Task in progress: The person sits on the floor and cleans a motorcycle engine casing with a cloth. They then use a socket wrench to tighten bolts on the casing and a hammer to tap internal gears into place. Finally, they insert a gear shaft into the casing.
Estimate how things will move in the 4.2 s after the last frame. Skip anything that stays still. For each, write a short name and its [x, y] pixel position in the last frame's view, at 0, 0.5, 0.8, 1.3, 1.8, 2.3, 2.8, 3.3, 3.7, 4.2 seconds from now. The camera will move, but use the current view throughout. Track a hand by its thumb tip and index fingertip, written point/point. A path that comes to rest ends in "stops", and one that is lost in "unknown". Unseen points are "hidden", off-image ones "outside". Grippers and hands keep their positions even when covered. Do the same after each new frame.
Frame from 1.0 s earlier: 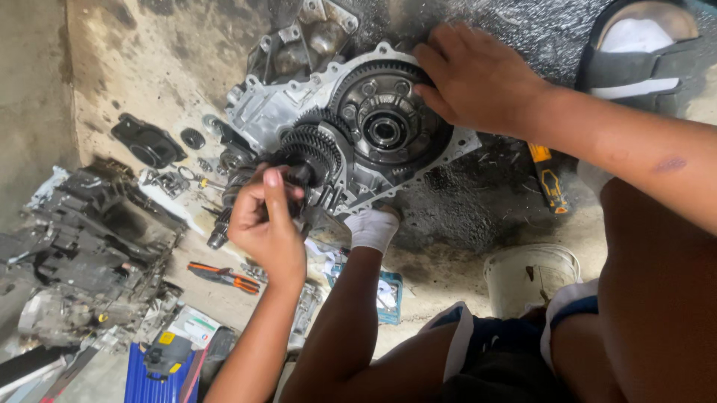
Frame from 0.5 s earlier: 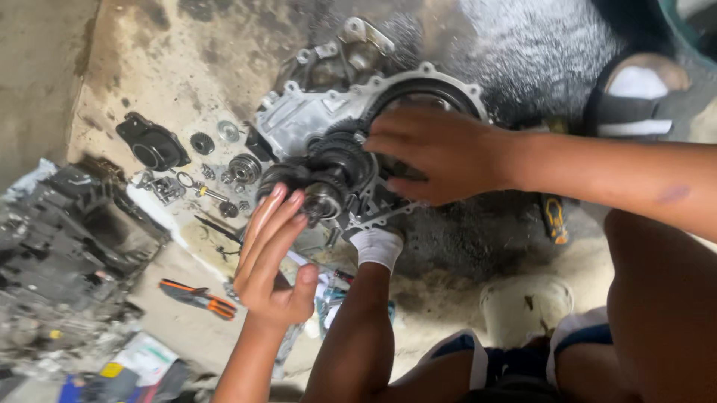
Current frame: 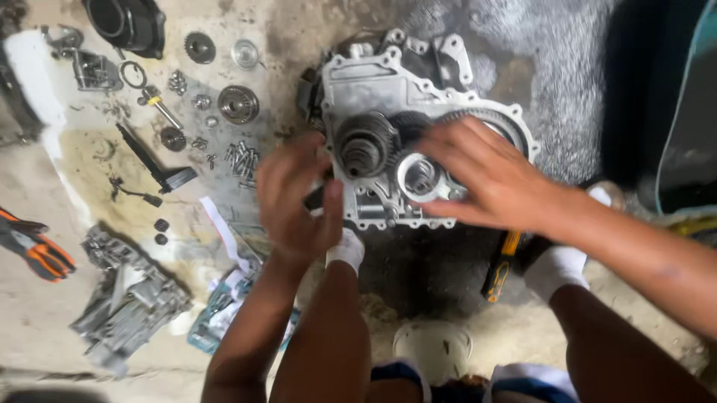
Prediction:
metal spacer ring: [318, 198] [267, 202] [268, 169] [274, 151] [255, 206] [243, 237] stops
gear shaft assembly with shift fork: [379, 151] [379, 151] [421, 148] [430, 144] [451, 136] [428, 142] [446, 143] [464, 126] [484, 113] [467, 122]
left hand: [338, 178]/[324, 155] [310, 174]/[325, 166] [312, 145]/[320, 139] [307, 133]/[311, 133] [262, 205]/[265, 207] [365, 189]/[335, 124] [428, 163]/[433, 105] [458, 138]/[451, 89] [476, 120]/[489, 60] [479, 114]/[475, 55]
right hand: [419, 212]/[416, 148] [429, 201]/[428, 125] [440, 186]/[472, 137] [454, 187]/[491, 127] [467, 174]/[510, 123] [450, 182]/[474, 121] [463, 181]/[470, 116] [455, 166]/[474, 121] [470, 156]/[470, 128] [442, 169]/[435, 131]

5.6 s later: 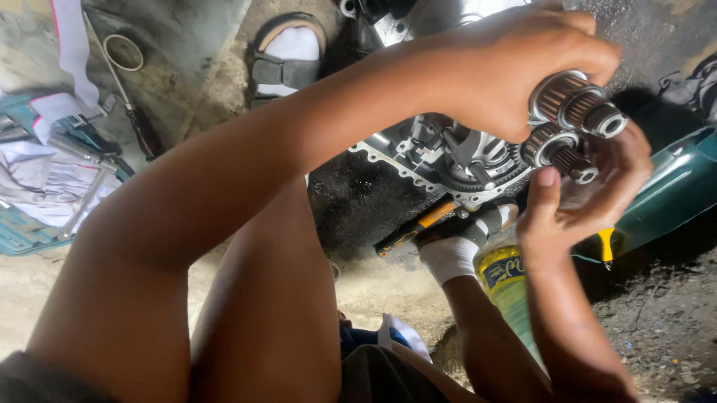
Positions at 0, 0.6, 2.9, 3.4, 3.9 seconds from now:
gear shaft assembly with shift fork: [559, 128] [542, 87] [474, 113] [538, 133] [584, 148]
left hand: [537, 126]/[574, 91] [692, 158]/[615, 143] [501, 59]/[478, 75] unknown
right hand: [548, 156]/[608, 111] [673, 175]/[677, 148] unknown

